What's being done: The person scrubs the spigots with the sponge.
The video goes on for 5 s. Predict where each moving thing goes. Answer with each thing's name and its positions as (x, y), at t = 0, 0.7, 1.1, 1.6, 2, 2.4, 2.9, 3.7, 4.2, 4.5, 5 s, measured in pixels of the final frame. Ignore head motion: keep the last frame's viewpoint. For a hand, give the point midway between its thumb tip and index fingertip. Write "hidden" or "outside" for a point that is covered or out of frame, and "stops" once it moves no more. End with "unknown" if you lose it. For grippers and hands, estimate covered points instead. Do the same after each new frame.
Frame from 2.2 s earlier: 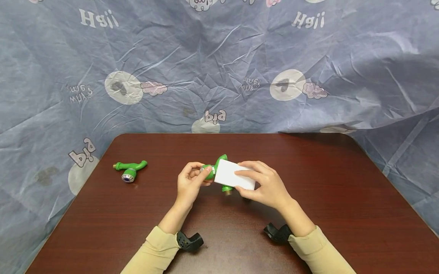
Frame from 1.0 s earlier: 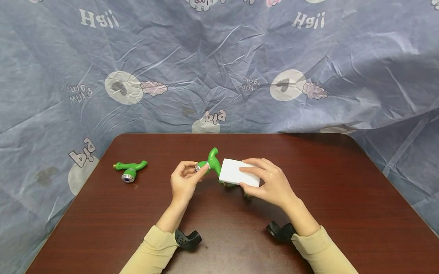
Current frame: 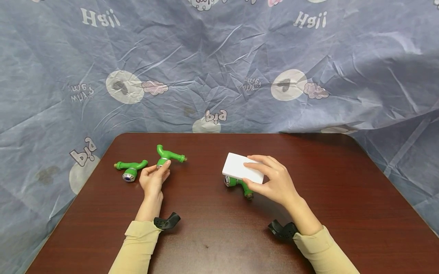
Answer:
white sponge: (244, 168) (243, 170) (243, 170) (244, 169) (245, 168) (246, 166) (247, 166) (247, 165) (248, 162) (250, 159) (252, 158)
green plastic spigot: (239, 183) (239, 183) (239, 183) (239, 183) (239, 183) (239, 183) (241, 181) (238, 172) stops
left hand: (168, 164) (165, 166) (165, 166) (186, 162) (212, 165) (229, 174) (235, 180) (229, 170) stops
right hand: (250, 172) (250, 174) (250, 174) (250, 173) (251, 172) (252, 171) (253, 170) (253, 170) (255, 166) (258, 163) (259, 162)

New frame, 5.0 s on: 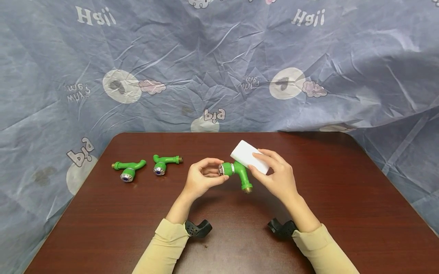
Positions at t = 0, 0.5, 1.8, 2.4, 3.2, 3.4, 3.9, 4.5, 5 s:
white sponge: (250, 158) (241, 165) (256, 156) (251, 159) (245, 163) (243, 165) (247, 164) (244, 163) (244, 161)
green plastic spigot: (237, 170) (235, 172) (220, 154) (220, 154) (224, 162) (222, 162) (219, 159) (217, 156) (218, 155)
left hand: (229, 171) (227, 170) (213, 160) (213, 160) (223, 167) (224, 168) (220, 163) stops
right hand: (257, 162) (249, 169) (262, 160) (258, 162) (251, 169) (249, 171) (255, 168) stops

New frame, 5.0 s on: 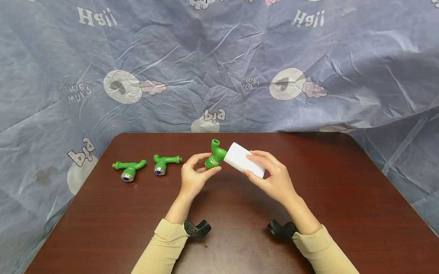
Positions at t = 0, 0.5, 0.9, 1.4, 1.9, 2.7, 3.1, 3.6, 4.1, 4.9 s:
green plastic spigot: (218, 155) (219, 154) (222, 156) (222, 159) (224, 166) (226, 170) (225, 167) (221, 167) stops
left hand: (220, 161) (218, 160) (219, 160) (220, 161) (226, 165) (229, 166) (227, 165) (226, 163) (224, 161) (226, 165)

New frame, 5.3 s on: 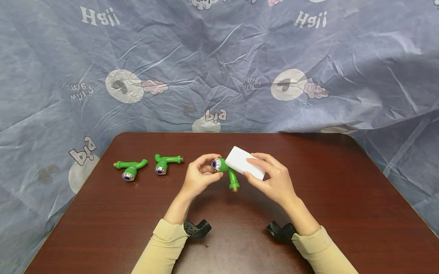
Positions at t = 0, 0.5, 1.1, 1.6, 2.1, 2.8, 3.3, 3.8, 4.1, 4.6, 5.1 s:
green plastic spigot: (226, 168) (222, 165) (219, 162) (223, 165) (222, 165) (230, 177) (233, 184) (226, 170) (224, 168) (225, 170) (230, 170)
left hand: (226, 167) (222, 161) (223, 162) (226, 163) (225, 163) (236, 171) (236, 171) (232, 167) (230, 165) (230, 167) (231, 172)
right hand: (252, 168) (250, 171) (252, 176) (253, 171) (257, 168) (252, 169) (250, 171) (256, 168) (260, 163) (256, 167) (257, 166)

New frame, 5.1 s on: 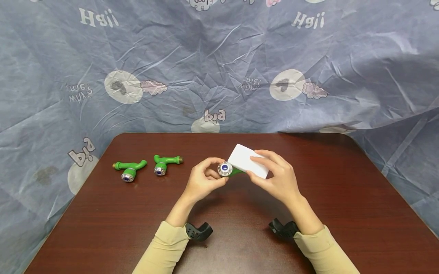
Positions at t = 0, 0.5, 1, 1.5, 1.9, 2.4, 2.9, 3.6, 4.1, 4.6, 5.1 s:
white sponge: (248, 161) (248, 161) (248, 160) (249, 159) (250, 157) (249, 159) (246, 165) (250, 161) (243, 167) (256, 156) (258, 154)
green plastic spigot: (229, 170) (228, 172) (231, 172) (234, 171) (236, 171) (237, 173) (230, 165) (230, 162) (227, 160) (234, 162) (235, 163)
right hand: (256, 166) (256, 166) (256, 164) (257, 163) (258, 162) (256, 163) (253, 169) (257, 166) (250, 173) (263, 161) (264, 160)

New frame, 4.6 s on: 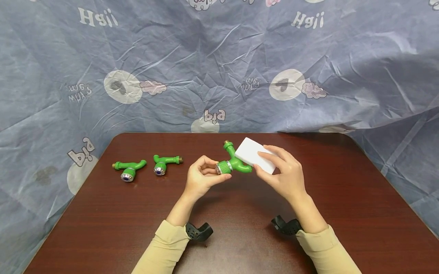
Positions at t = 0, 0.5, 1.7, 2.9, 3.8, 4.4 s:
white sponge: (256, 156) (258, 154) (246, 162) (252, 159) (254, 157) (250, 160)
green plastic spigot: (233, 162) (234, 163) (226, 170) (222, 162) (228, 156) (228, 164)
left hand: (227, 173) (227, 172) (229, 167) (224, 162) (222, 164) (232, 172)
right hand: (263, 160) (264, 160) (254, 166) (259, 163) (261, 162) (258, 167)

